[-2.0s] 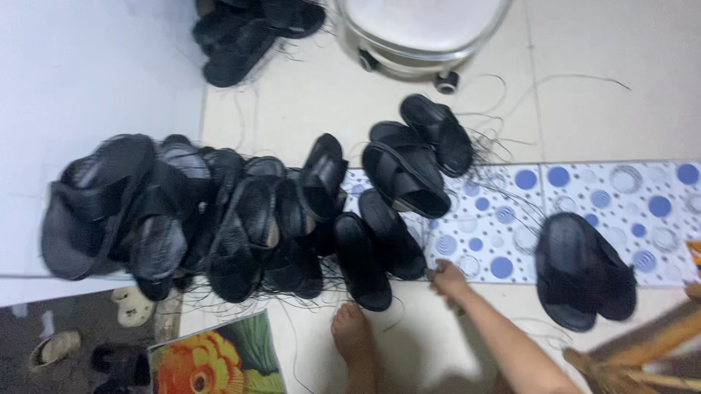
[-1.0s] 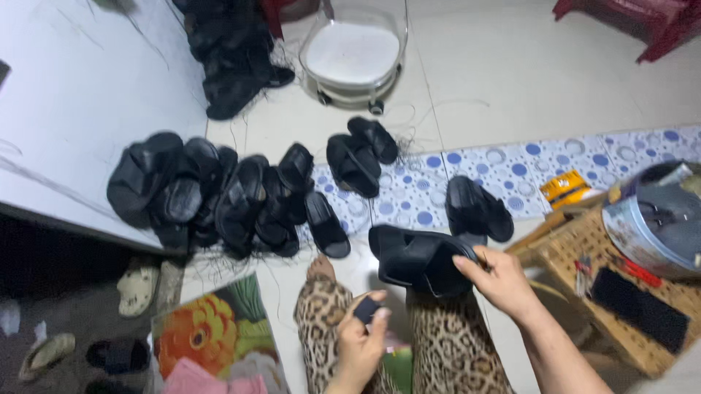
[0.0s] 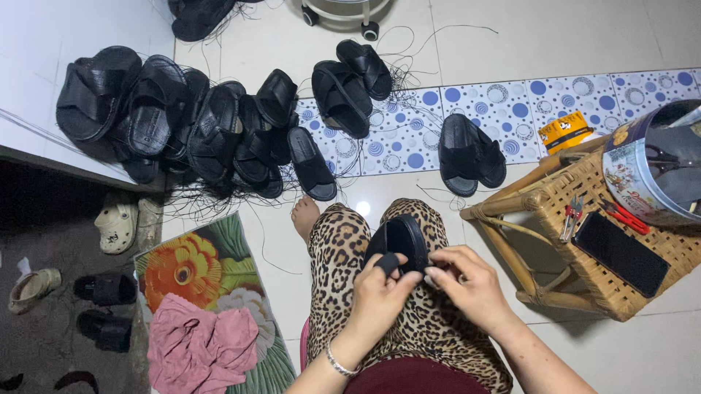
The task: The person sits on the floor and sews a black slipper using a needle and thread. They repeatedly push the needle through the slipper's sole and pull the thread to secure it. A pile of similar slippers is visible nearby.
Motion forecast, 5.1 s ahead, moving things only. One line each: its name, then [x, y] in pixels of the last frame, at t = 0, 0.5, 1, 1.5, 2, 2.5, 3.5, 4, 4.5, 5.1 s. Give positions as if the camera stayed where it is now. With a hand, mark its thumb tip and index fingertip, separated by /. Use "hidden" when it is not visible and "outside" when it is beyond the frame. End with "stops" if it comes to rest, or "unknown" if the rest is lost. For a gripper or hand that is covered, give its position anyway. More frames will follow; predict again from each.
black sewing thread: hidden hidden hidden hidden hidden hidden [277, 275] [227, 290] [286, 261] [286, 261]
left hand: [415, 276]/[409, 264] [414, 269]/[407, 272] [417, 267]/[417, 282] [416, 274]/[416, 275] [419, 266]/[404, 285] [403, 266]/[407, 274] [149, 244]/[142, 265] [39, 271]/[37, 309] [424, 284]/[402, 217] [427, 279]/[405, 210]
right hand: [430, 273]/[430, 258] [431, 280]/[435, 286] [435, 280]/[425, 272] [422, 279]/[425, 243] [422, 275]/[423, 239] [415, 276]/[419, 242] [418, 275]/[423, 244] [427, 268]/[432, 244] [464, 276]/[444, 249] [463, 268]/[431, 251]

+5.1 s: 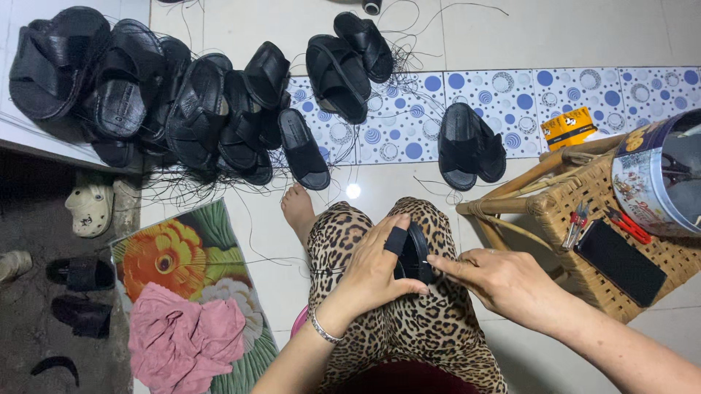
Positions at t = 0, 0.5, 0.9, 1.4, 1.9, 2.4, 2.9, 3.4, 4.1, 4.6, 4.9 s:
black cross-strap slipper: [411, 255] [409, 249] [408, 249] [406, 255] [404, 260] [396, 271] [399, 266] [398, 264] [403, 257] [406, 260] [415, 263]
sewing awl needle: hidden hidden hidden [422, 258] [442, 277] [430, 266] [432, 262] [429, 258] [424, 260] [421, 263] [444, 266]
black sewing thread: [274, 260] [274, 260] [274, 260] [274, 260] [274, 260] [274, 260] [274, 260] [274, 260] [402, 275] [401, 276] [408, 289]
left hand: [427, 292]/[407, 219] [429, 287]/[407, 217] [427, 286]/[411, 216] [426, 289]/[397, 248] [412, 283]/[397, 253] [407, 252]/[423, 227] [413, 254]/[424, 231] [415, 251]/[426, 228] [411, 259]/[399, 243] [398, 260]/[408, 256] [411, 274]/[412, 251]
right hand: [465, 280]/[433, 262] [464, 276]/[430, 257] [446, 267]/[433, 260] [435, 271]/[431, 256] [507, 296]/[453, 272] [459, 283]/[431, 266] [467, 282]/[434, 261] [448, 272]/[440, 260] [430, 267]/[425, 257] [434, 273]/[427, 253] [481, 289]/[432, 266]

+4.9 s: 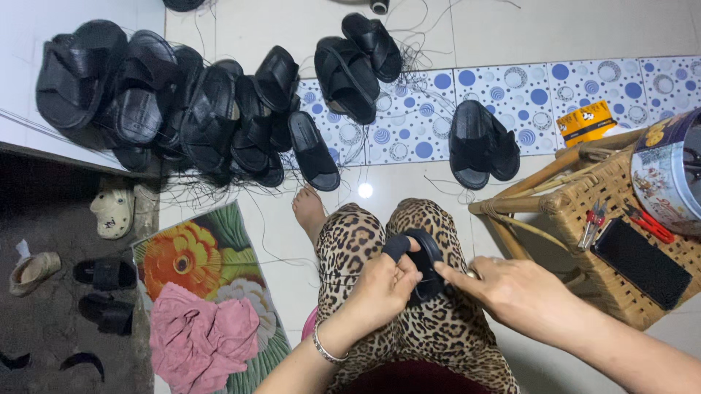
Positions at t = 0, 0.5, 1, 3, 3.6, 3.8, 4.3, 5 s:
black cross-strap slipper: [419, 264] [412, 262] [401, 264] [401, 264] [401, 264] [401, 264] [401, 264] [410, 259]
sewing awl needle: [450, 267] [491, 273] [444, 277] hidden hidden [476, 220] [476, 238] [431, 260]
black sewing thread: [416, 290] [448, 270] [420, 273] [403, 269] [354, 262] [353, 265] [328, 269] [276, 242]
left hand: [417, 275]/[417, 251] [404, 258]/[411, 252] [395, 259]/[396, 269] [363, 298]/[376, 292] [286, 230]/[297, 245] [298, 225]/[309, 242] [262, 262]/[269, 268] [426, 282]/[403, 225]
right hand: [489, 290]/[439, 267] [514, 290]/[479, 248] [448, 279]/[446, 291] [697, 185]/[687, 177] [453, 261]/[445, 294] [460, 211]/[458, 242] [474, 255]/[456, 210] [464, 279]/[436, 257]

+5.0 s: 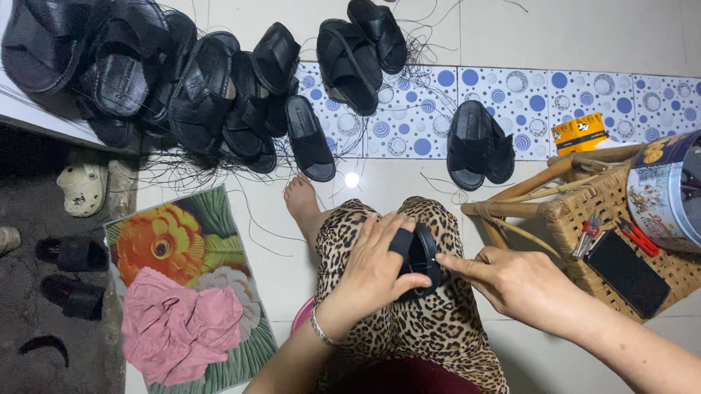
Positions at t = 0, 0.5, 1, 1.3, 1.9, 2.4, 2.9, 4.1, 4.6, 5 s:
sewing awl needle: [436, 260] [432, 258] [431, 259] [429, 259] [497, 269] hidden hidden [486, 262] [462, 254] [451, 256]
black sewing thread: [276, 233] [276, 233] [276, 233] [404, 243] [460, 267] [421, 275] [405, 271] [431, 258] [304, 264] [296, 266]
left hand: [432, 284]/[412, 223] [431, 280]/[419, 220] [434, 281]/[416, 227] [421, 291]/[416, 289] [412, 264]/[418, 256] [410, 264]/[407, 273] [379, 293]/[367, 304] [411, 260]/[410, 239] [222, 243]/[226, 256] [188, 244]/[193, 269]
right hand: [469, 281]/[441, 258] [454, 262]/[439, 259] [443, 263]/[445, 257] [451, 271]/[448, 261] [518, 290]/[481, 260] [447, 289]/[429, 290] [659, 164]/[651, 163] [452, 251]/[441, 265] [481, 269]/[459, 244] [490, 269]/[465, 233]

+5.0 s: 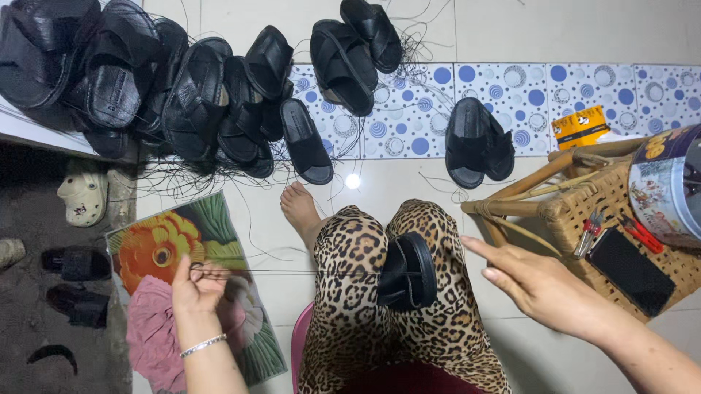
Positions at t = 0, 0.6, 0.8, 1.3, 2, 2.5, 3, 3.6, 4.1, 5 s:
sewing awl needle: [448, 264] [432, 267] [434, 266] [428, 263] [422, 264] [425, 265] [430, 263] [478, 274] hidden hidden
black sewing thread: [296, 273] [278, 257] [278, 257] [278, 257] [404, 253] [407, 269] [411, 280] [425, 268] [405, 275] [411, 272]
left hand: [186, 254]/[191, 279] [395, 282]/[374, 235] [431, 291]/[408, 225] [435, 288]/[412, 232] [429, 312]/[437, 296] [394, 262]/[391, 257] [406, 267]/[413, 262] [397, 261]/[404, 258] [401, 268]/[405, 278] [369, 305]/[383, 301]
right hand: [488, 276]/[462, 239] [464, 289]/[435, 264] [477, 280]/[438, 263] [475, 279]/[439, 261] [463, 280]/[439, 256] [455, 277]/[433, 258] [447, 278]/[434, 254] [505, 297]/[477, 253] [435, 294]/[413, 277] unknown

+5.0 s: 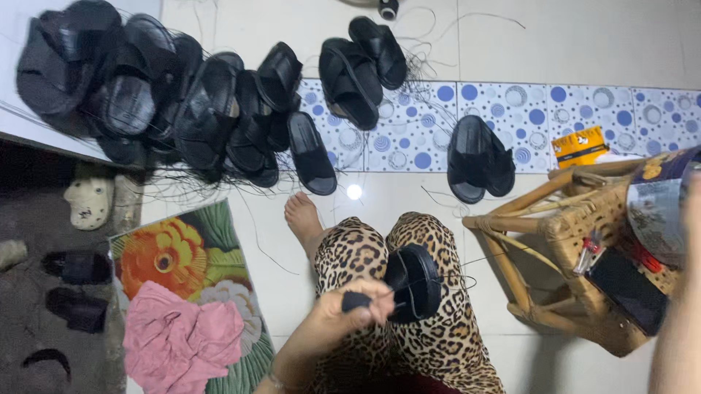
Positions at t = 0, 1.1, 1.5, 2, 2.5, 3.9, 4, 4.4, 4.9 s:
sewing awl needle: hidden [484, 265] [438, 276] [438, 269] [423, 268] [436, 274] [436, 273] [425, 270] [435, 273]
black sewing thread: [414, 281] [319, 282] [301, 282] [282, 258] stops
left hand: [372, 313]/[385, 310] [426, 301]/[422, 277] [219, 270]/[212, 283] [436, 292]/[419, 246] [435, 289]/[418, 243] [433, 296]/[413, 247] [436, 297]/[417, 253] [438, 294]/[417, 252] [426, 295]/[409, 298]

